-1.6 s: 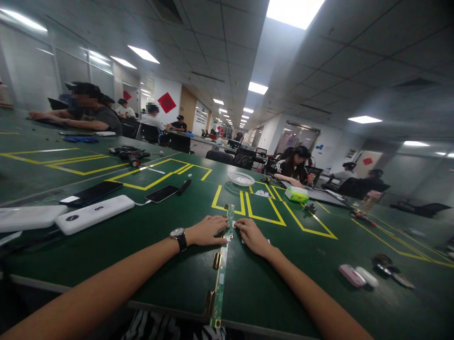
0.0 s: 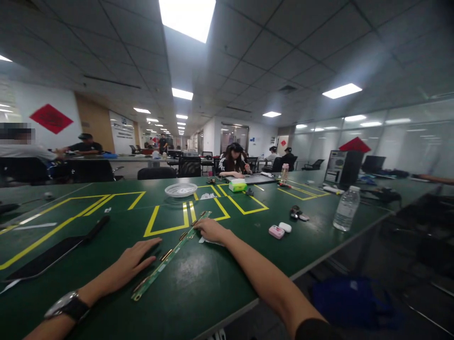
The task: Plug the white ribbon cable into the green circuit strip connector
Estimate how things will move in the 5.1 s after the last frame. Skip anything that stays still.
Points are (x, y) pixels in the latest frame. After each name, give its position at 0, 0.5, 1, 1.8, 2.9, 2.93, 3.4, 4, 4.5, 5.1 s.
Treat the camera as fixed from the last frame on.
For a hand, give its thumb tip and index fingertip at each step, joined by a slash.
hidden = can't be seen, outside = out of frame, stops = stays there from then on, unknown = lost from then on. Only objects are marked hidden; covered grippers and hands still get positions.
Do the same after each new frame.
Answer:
long green circuit strip: (179, 246) (189, 233) (184, 232) (190, 228) (141, 285) (141, 285) (151, 281) (154, 282) (157, 280) (160, 281)
white ribbon cable: (204, 240) (204, 240) (204, 240) (204, 240) (217, 231) (216, 230) (183, 243) stops
left hand: (154, 254)/(162, 240) (153, 257)/(161, 245) (154, 255)/(161, 242) (152, 254)/(160, 240) (156, 267)/(164, 246) (156, 266)/(163, 246) (161, 261)/(165, 244) (163, 263)/(164, 246) (165, 263)/(164, 249) (166, 263)/(161, 252)
right hand: (202, 230)/(193, 229) (204, 225)/(200, 224) (202, 227)/(199, 223) (214, 216)/(214, 212) (209, 226)/(209, 228) (207, 228)/(206, 230) (174, 252)/(168, 247) stops

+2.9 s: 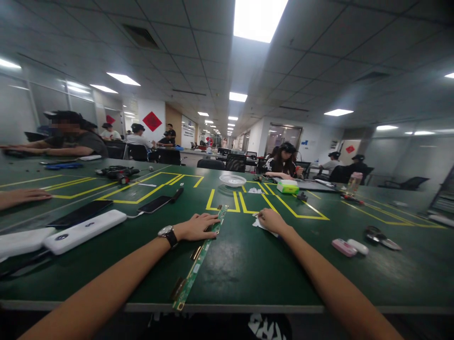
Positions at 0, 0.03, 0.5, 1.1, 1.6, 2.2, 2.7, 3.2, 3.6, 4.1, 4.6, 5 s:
long green circuit strip: (206, 245) (206, 244) (212, 245) (214, 246) stops
white ribbon cable: (264, 227) (262, 225) (232, 226) (233, 227) (232, 225) (231, 226) (230, 226) (230, 227) (230, 227) (230, 227) (230, 227) (236, 226)
right hand: (261, 217)/(259, 219) (258, 218)/(257, 220) (232, 228)/(226, 223) (232, 229)/(226, 222) (231, 229)/(224, 221) (230, 229)/(225, 222) (229, 231)/(224, 222) (230, 231)/(223, 222) (231, 229)/(224, 222) (231, 229)/(225, 222) (231, 230)/(224, 222) (227, 230)/(223, 223)

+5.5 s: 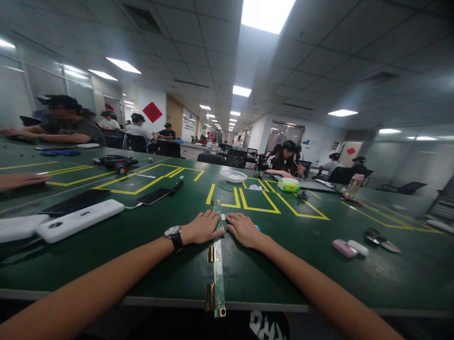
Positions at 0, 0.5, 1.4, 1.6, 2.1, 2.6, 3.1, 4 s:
long green circuit strip: (218, 245) (216, 245) (215, 244) (215, 244) (249, 212) (248, 211) (246, 211) (234, 215)
white ribbon cable: (237, 223) (230, 223) hidden hidden (279, 235) stops
left hand: (226, 232)/(221, 221) (225, 232)/(222, 220) (225, 233)/(223, 218) (224, 229)/(226, 205) (221, 219)/(222, 201) (223, 222)/(225, 207) (221, 223)/(224, 207) (213, 220)/(217, 216)
right hand: (227, 226)/(223, 218) (227, 227)/(221, 218) (227, 225)/(221, 216) (226, 227)/(218, 219) (272, 213)/(268, 213) (271, 212)/(268, 210) (269, 212)/(266, 209) unknown

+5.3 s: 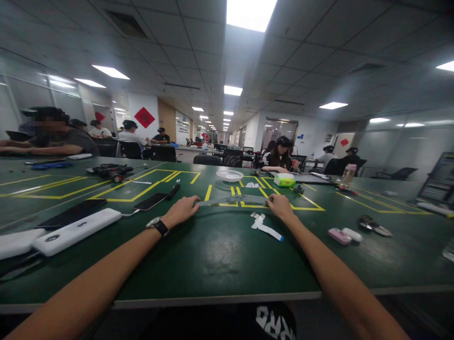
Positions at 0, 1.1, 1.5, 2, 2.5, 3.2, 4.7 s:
long green circuit strip: (233, 204) (236, 195) (243, 191) (243, 190) (241, 201) (233, 203) (234, 207)
left hand: (199, 205)/(200, 203) (199, 202)/(201, 191) (201, 205)/(204, 196) (200, 207)/(201, 195) (202, 204)/(198, 198) (202, 203)/(200, 203) (202, 207)/(198, 209)
right hand: (267, 201)/(269, 200) (269, 202)/(272, 202) (267, 204)/(270, 204) (269, 197)/(270, 199) (262, 197)/(262, 199) (262, 199)/(264, 201) (264, 211)/(260, 203)

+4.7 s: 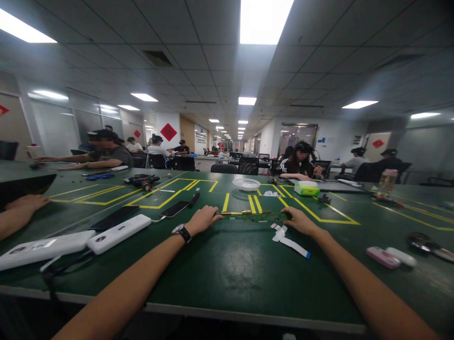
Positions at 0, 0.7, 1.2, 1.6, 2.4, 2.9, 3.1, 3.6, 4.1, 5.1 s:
long green circuit strip: (253, 217) (253, 217) (256, 215) (255, 213) (254, 207) (259, 205) (259, 203) (259, 201) (259, 201) (274, 196)
left hand: (221, 217)/(217, 218) (221, 217)/(219, 219) (224, 214)/(221, 218) (222, 210)/(219, 218) (218, 209)/(220, 205) (230, 213)/(232, 206) (228, 211)/(229, 204) (228, 211)/(228, 204) (227, 211)/(227, 203) (229, 215)/(231, 209)
right hand: (285, 222)/(280, 214) (288, 220)/(279, 212) (288, 218)/(281, 205) (285, 210)/(284, 211) (292, 212)/(295, 216) stops

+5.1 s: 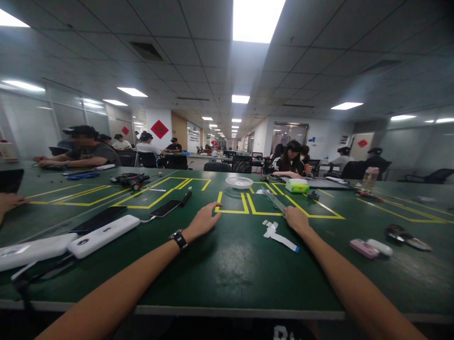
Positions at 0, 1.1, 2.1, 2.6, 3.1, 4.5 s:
long green circuit strip: (266, 194) (239, 206) (248, 202) (253, 196) (246, 208) (224, 218)
left hand: (221, 213)/(223, 207) (204, 208)/(204, 203) (215, 209)/(217, 200) (214, 210)/(216, 201) (217, 210)/(220, 200) (223, 222)/(224, 217)
right hand: (283, 210)/(287, 214) (274, 207)/(275, 210) (279, 208)/(283, 211) (279, 209)/(282, 212) (276, 210)/(273, 210) (265, 212)/(260, 211)

